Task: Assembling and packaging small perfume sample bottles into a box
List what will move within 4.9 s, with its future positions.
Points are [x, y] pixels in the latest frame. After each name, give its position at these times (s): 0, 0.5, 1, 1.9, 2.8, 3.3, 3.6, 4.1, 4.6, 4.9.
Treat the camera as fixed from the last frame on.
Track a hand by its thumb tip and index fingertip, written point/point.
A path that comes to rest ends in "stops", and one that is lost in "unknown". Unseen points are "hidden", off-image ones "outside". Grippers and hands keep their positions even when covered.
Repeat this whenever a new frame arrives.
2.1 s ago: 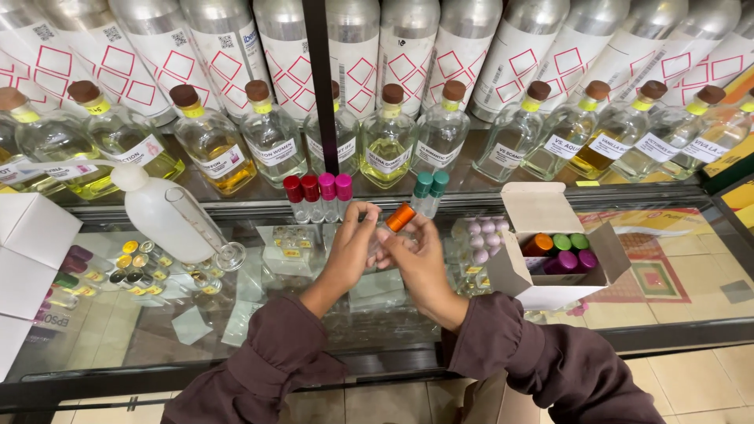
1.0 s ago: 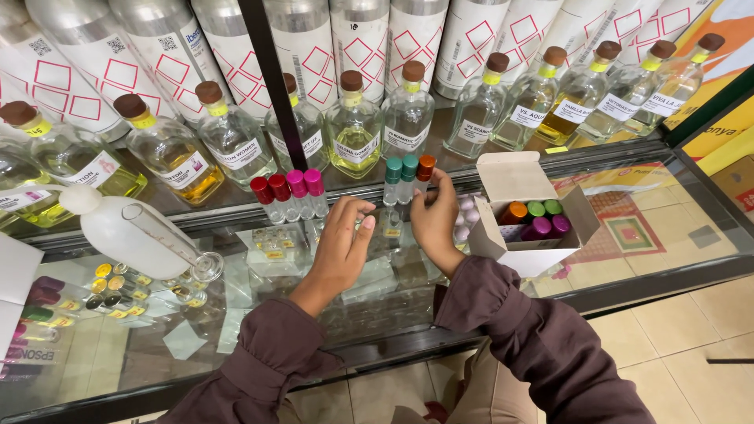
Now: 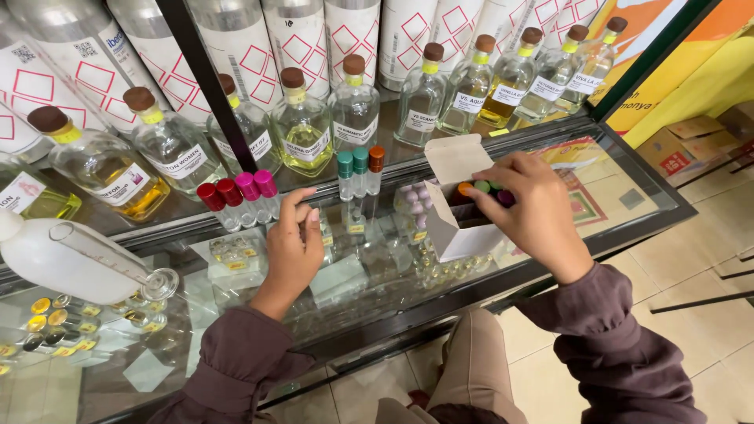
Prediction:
small clear bottle with orange cap: [463, 192] [461, 195] [474, 209] [332, 268] [306, 207] [311, 225] [311, 230] [345, 216] [342, 226] [330, 218]
left hand: [309, 216]/[314, 195] [322, 223]/[325, 205] [337, 232]/[327, 213] [310, 240]/[301, 231] [285, 204]/[288, 207] [290, 218]/[304, 231] [282, 221]/[301, 234] [349, 240]/[341, 210] [324, 220]/[357, 234] [333, 230]/[332, 220]
right hand: [468, 191]/[476, 180] [464, 208]/[472, 190] [476, 234]/[499, 203] [321, 288]/[329, 269] [337, 189]/[342, 166] [346, 212]/[341, 171] [342, 223]/[338, 177] [342, 198]/[351, 180] [337, 205]/[332, 203] [328, 219]/[322, 202]

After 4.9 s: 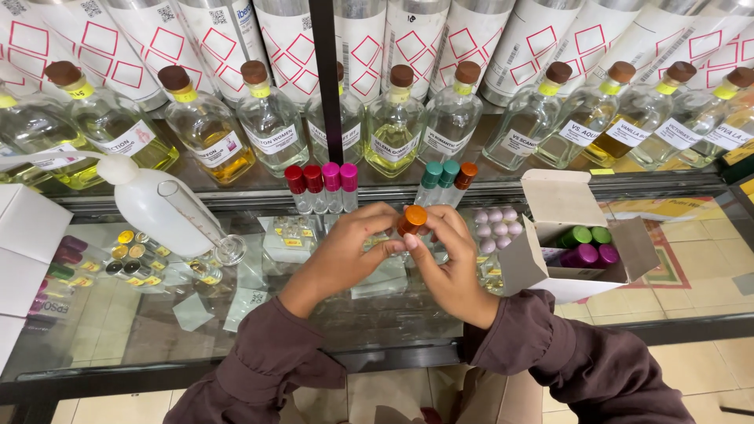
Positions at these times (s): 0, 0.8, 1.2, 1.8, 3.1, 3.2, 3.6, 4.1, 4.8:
small clear bottle with orange cap: [405, 228] [379, 249] [368, 257] [344, 232] [325, 224] [326, 224] [337, 229] [341, 237] [345, 238]
left hand: [410, 246]/[409, 234] [378, 245]/[390, 249] [362, 238]/[372, 256] [342, 215]/[362, 224] [318, 213]/[346, 218] [321, 214]/[349, 219] [336, 222]/[363, 226] [344, 229]/[366, 232] [346, 231]/[367, 232]
right hand: [408, 233]/[406, 214] [408, 240]/[394, 225] [384, 268]/[379, 262] [418, 236]/[424, 221] [452, 233]/[435, 253] [452, 233]/[435, 252] [442, 225]/[422, 222] [452, 230]/[440, 218] [449, 231]/[440, 220]

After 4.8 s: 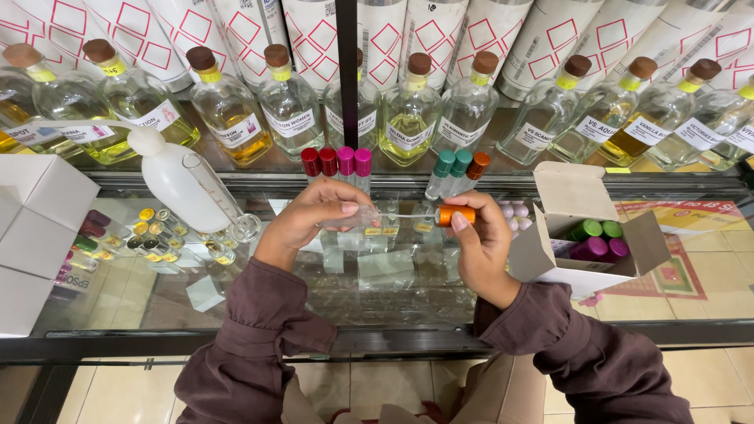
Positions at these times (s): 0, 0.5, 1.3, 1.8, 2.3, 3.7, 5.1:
small clear bottle with orange cap: [356, 217] [369, 224] [403, 198] [413, 214] [407, 205] [404, 199] [376, 172]
left hand: [357, 210]/[378, 213] [375, 213]/[394, 217] [400, 211]/[404, 187] [408, 214]/[423, 200] [406, 211]/[420, 190] [407, 220]/[404, 187] [335, 184]/[341, 167]
right hand: [458, 214]/[449, 204] [450, 218]/[444, 205] [427, 207]/[425, 182] [445, 198]/[441, 236] [429, 208]/[437, 195] [410, 204]/[414, 182] [435, 306]/[434, 258]

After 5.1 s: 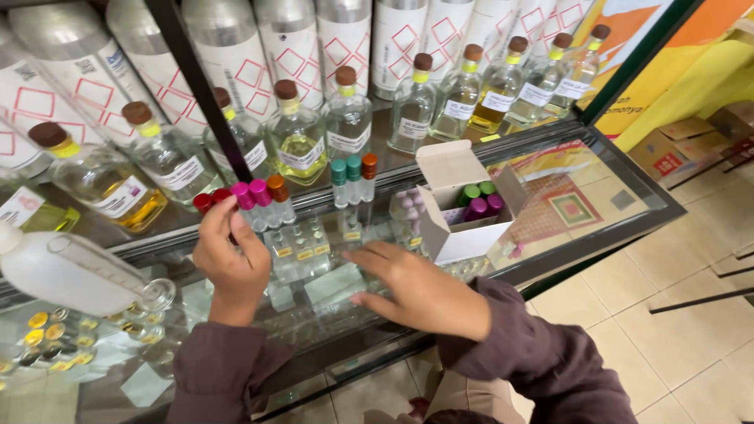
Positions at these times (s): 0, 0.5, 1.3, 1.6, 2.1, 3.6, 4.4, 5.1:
small clear bottle with purple cap: [475, 210] [478, 207] [478, 198] [358, 223] [305, 234] [325, 223] [305, 254] [306, 240]
left hand: [232, 220]/[233, 202] [454, 262]/[468, 231] [448, 256]/[425, 209] [351, 250]/[359, 217] [306, 237]/[292, 218] [318, 220]/[334, 214] [300, 225]/[335, 245] [299, 227]/[334, 234]
right hand: [357, 301]/[345, 258] [478, 215]/[479, 200] [507, 199]/[503, 169] [377, 230]/[375, 189] [307, 251]/[329, 212] [324, 197]/[316, 192] [351, 125]/[327, 132] [333, 182]/[306, 149]

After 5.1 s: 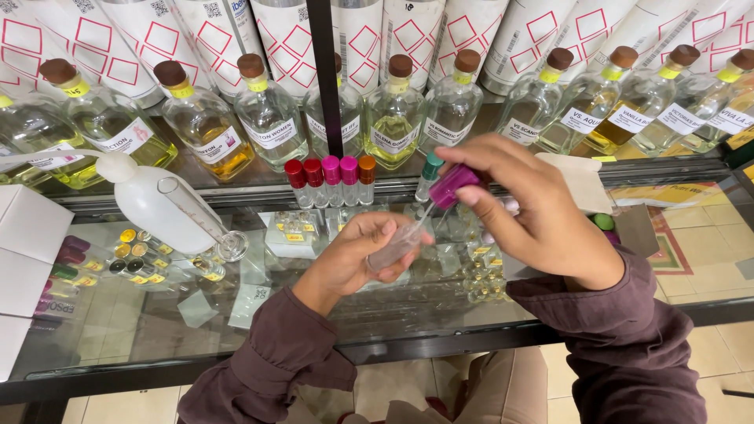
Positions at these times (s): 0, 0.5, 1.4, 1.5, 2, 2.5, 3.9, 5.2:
small clear bottle with purple cap: [401, 243] [404, 219] [420, 225] [424, 225] [428, 234] [454, 220] [460, 191] hidden
small clear bottle with purple cap: [611, 238] [611, 238] [611, 238] [611, 238] [611, 238] [611, 238] [612, 249] [454, 219]
left hand: [395, 226]/[427, 241] [393, 223]/[398, 209] [423, 235]/[421, 214] [428, 238]/[426, 215] [434, 247]/[435, 224] [475, 235]/[467, 218] [466, 205]/[436, 227] [449, 233]/[438, 200]
right hand: [460, 195]/[439, 150] [429, 210]/[479, 227] [447, 236]/[427, 193] [453, 238]/[435, 207] [446, 250]/[446, 223] [541, 277]/[562, 238] [605, 264]/[621, 234] [428, 226]/[466, 202]

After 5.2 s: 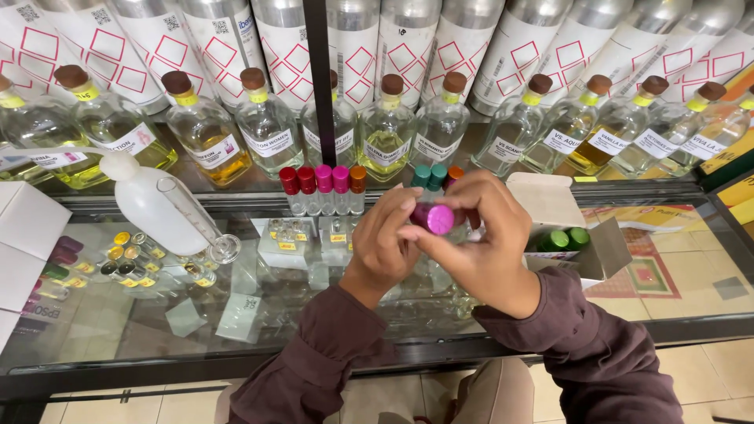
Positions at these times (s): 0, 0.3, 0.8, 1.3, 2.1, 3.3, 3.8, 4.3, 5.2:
small clear bottle with purple cap: [429, 218] [429, 198] [435, 215] [441, 198] [459, 204] [429, 203] [433, 206] [438, 201] [438, 201]
left hand: [424, 231]/[416, 201] [433, 217]/[418, 185] [419, 225]/[438, 204] [429, 205]/[437, 184] [449, 219]/[455, 191] [434, 217]/[426, 199] [435, 219]/[422, 207] [437, 219]/[425, 226] [438, 211]/[424, 231]
right hand: [404, 223]/[440, 202] [419, 215]/[440, 172] [452, 257]/[441, 154] [456, 235]/[472, 153] [467, 211]/[471, 174] [551, 268]/[553, 180] [751, 391]/outside [575, 243]/[568, 222] [552, 254]/[558, 232]

